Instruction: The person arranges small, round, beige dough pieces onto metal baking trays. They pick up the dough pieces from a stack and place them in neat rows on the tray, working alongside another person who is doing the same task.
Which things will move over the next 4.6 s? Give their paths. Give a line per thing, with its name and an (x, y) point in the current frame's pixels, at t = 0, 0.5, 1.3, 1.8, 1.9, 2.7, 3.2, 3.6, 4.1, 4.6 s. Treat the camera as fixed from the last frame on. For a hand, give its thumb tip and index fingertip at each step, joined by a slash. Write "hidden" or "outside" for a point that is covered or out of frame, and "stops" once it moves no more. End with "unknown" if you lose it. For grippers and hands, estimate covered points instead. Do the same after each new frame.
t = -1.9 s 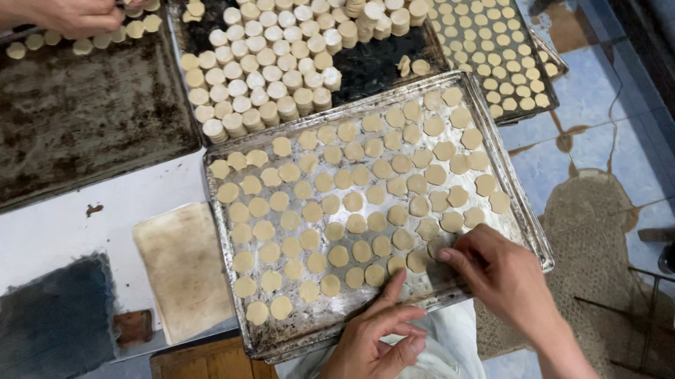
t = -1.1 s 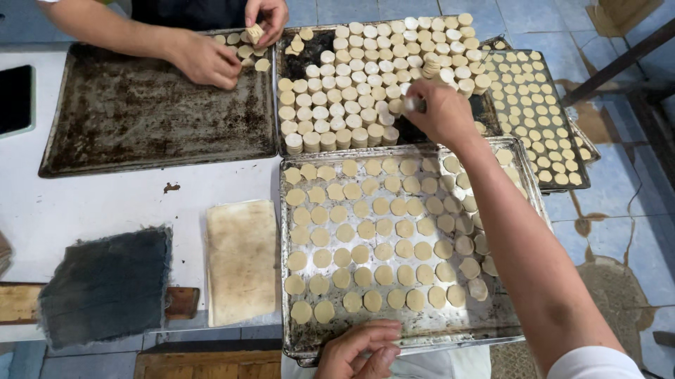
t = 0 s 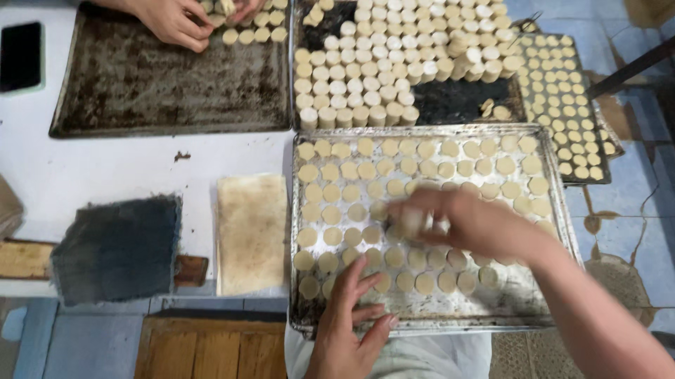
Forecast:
stack of beige dough discs: (406, 221) (329, 334) (298, 362) (326, 352) (326, 356) (382, 354) (403, 348) (429, 342) (452, 343) (462, 336)
left hand: (388, 317)/(360, 261) (346, 346)/(342, 312) (318, 364)/(316, 338) (341, 360)/(341, 330) (344, 360)/(346, 332) (397, 363)/(402, 335) (417, 359)/(423, 327) (442, 354)/(446, 325) (469, 352)/(468, 340) (469, 329)/(474, 328)
right hand: (412, 245)/(379, 212) (359, 335)/(355, 326) (335, 347)/(334, 339) (357, 342)/(359, 336) (377, 324)/(379, 319) (411, 354)/(410, 342) (455, 324)/(458, 318) (485, 316)/(489, 312) (493, 344)/(491, 341) (520, 318)/(527, 315)

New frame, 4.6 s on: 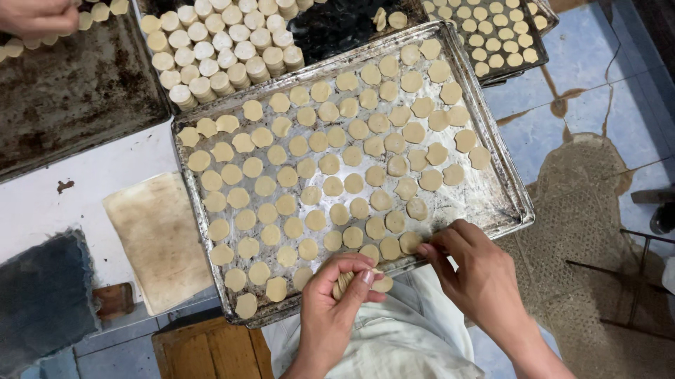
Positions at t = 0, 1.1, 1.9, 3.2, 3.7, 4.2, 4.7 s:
stack of beige dough discs: (356, 283) (364, 292) hidden (375, 264) (389, 263) (416, 242) (424, 238)
left hand: (367, 274)/(373, 271) (398, 289)/(395, 283) (432, 250)/(428, 239) (396, 262)/(396, 255) (414, 261)/(421, 255) (426, 252)/(426, 228) (435, 249)/(439, 224)
right hand: (421, 249)/(429, 244) (393, 282)/(388, 265) (415, 273)/(413, 263) (405, 268)/(413, 257) (432, 253)/(434, 244) (441, 246)/(444, 239) (477, 216)/(473, 212)

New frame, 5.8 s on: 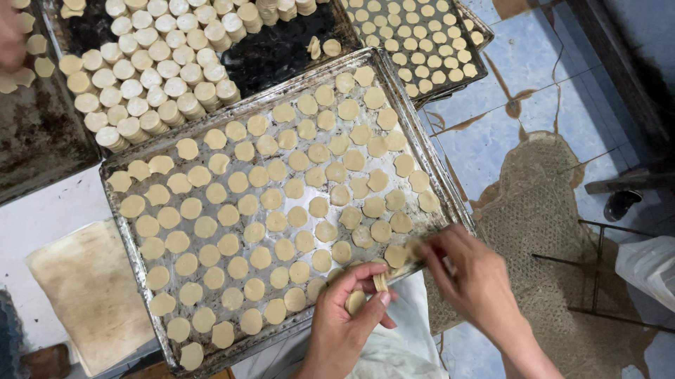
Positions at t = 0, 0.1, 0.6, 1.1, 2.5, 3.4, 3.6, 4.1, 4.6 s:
silver baking tray with rows of dough discs: (283, 211) (283, 211) (283, 211) (283, 211) (308, 212) (455, 8) (432, 7) (407, 16) (407, 16)
stack of beige dough discs: (374, 286) (379, 285) (377, 330) (373, 322) outside (194, 235) (205, 235) (222, 228) (202, 249)
left hand: (386, 298)/(386, 270) (389, 297)/(391, 269) (383, 344)/(391, 316) (380, 333)/(391, 306) outside (179, 243)/(189, 237) (192, 243)/(199, 239) (219, 235)/(221, 238) (198, 260)/(200, 262)
right hand: (423, 255)/(428, 251) (417, 261)/(429, 258) (409, 247)/(415, 233) (447, 234)/(456, 225) (536, 279)/(482, 231) (483, 93)/(486, 75) (448, 82)/(447, 67) (469, 94)/(483, 101) (210, 235)/(211, 231)

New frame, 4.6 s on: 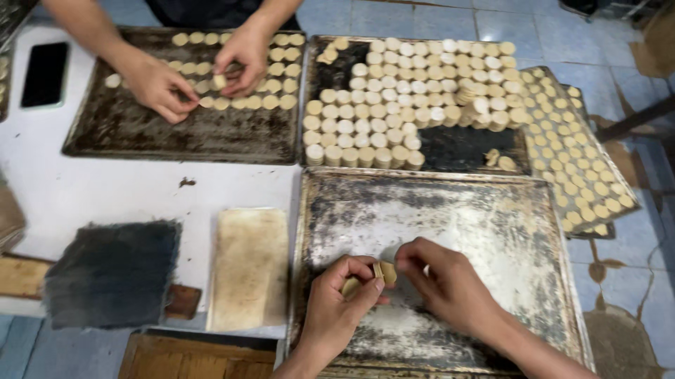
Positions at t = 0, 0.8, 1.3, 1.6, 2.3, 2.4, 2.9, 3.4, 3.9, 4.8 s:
stack of beige dough discs: (383, 274) (308, 253) (302, 217) (309, 213) (334, 213) (345, 216) (344, 232) (373, 223) (379, 225) hidden
left hand: (378, 281)/(375, 284) (303, 258)/(305, 258) (302, 224)/(303, 225) (310, 222)/(312, 223) (334, 222)/(340, 227) (338, 219)/(344, 226) (326, 200)/(360, 199) (346, 204)/(368, 201) (378, 229)/(382, 235) (405, 216)/(410, 227)
right hand: (402, 266)/(400, 263) (351, 200)/(357, 202) (309, 211)/(314, 211) (323, 203)/(327, 202) (348, 213)/(350, 210) (357, 197)/(363, 198) (395, 188)/(414, 194) (383, 229)/(386, 232) (394, 227)/(393, 227) (430, 212)/(431, 218)

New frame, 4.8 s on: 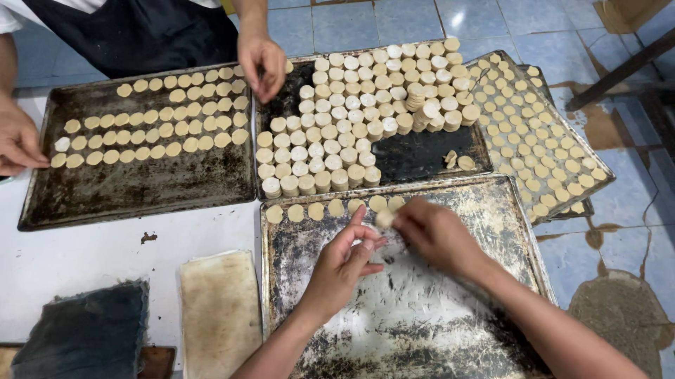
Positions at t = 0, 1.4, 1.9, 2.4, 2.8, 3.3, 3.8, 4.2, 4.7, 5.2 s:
stack of beige dough discs: (371, 177) (393, 242) (395, 239) (423, 234) (434, 229) (456, 224) (428, 245) (327, 267) (280, 264) (287, 263)
left hand: (368, 240)/(377, 250) (396, 251)/(395, 225) (410, 246)/(409, 228) (439, 242)/(438, 223) (451, 236)/(450, 219) (475, 232)/(476, 215) (439, 255)/(443, 233) (322, 282)/(320, 255) (266, 283)/(266, 258) (272, 277)/(273, 252)
right hand: (396, 231)/(399, 235) (414, 247)/(412, 241) (439, 223)/(438, 224) (454, 231)/(453, 231) (462, 227)/(464, 225) (499, 200)/(506, 201) (453, 251)/(452, 252) (353, 244)/(358, 241) (273, 269)/(280, 271) (289, 246)/(301, 246)

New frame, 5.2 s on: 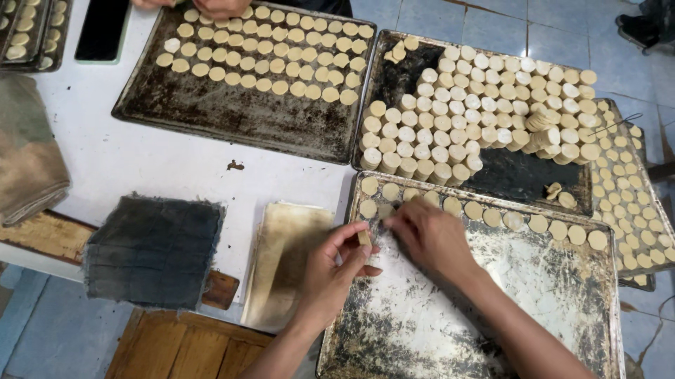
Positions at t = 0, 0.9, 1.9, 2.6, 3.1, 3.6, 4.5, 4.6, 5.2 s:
stack of beige dough discs: (364, 239) (404, 248) (457, 260) hidden hidden hidden hidden hidden hidden
stack of beige dough discs: (474, 164) (474, 164) (474, 164) (474, 164) (496, 181) (476, 271) (481, 261) (478, 260) (496, 270)
left hand: (367, 249)/(369, 225) (402, 255)/(401, 256) (451, 266)/(451, 271) (499, 296)/(494, 271) (475, 293)/(473, 270) (491, 278)/(490, 258) (504, 279)/(500, 252) (502, 277)/(498, 251) (522, 286)/(520, 264)
right hand: (387, 224)/(396, 228) (432, 232)/(439, 237) (474, 257)/(472, 258) (520, 215)/(532, 216) (503, 187)/(510, 174) (510, 291)/(510, 284) (553, 263)/(552, 259) (543, 266)/(540, 257) (556, 278)/(550, 279)

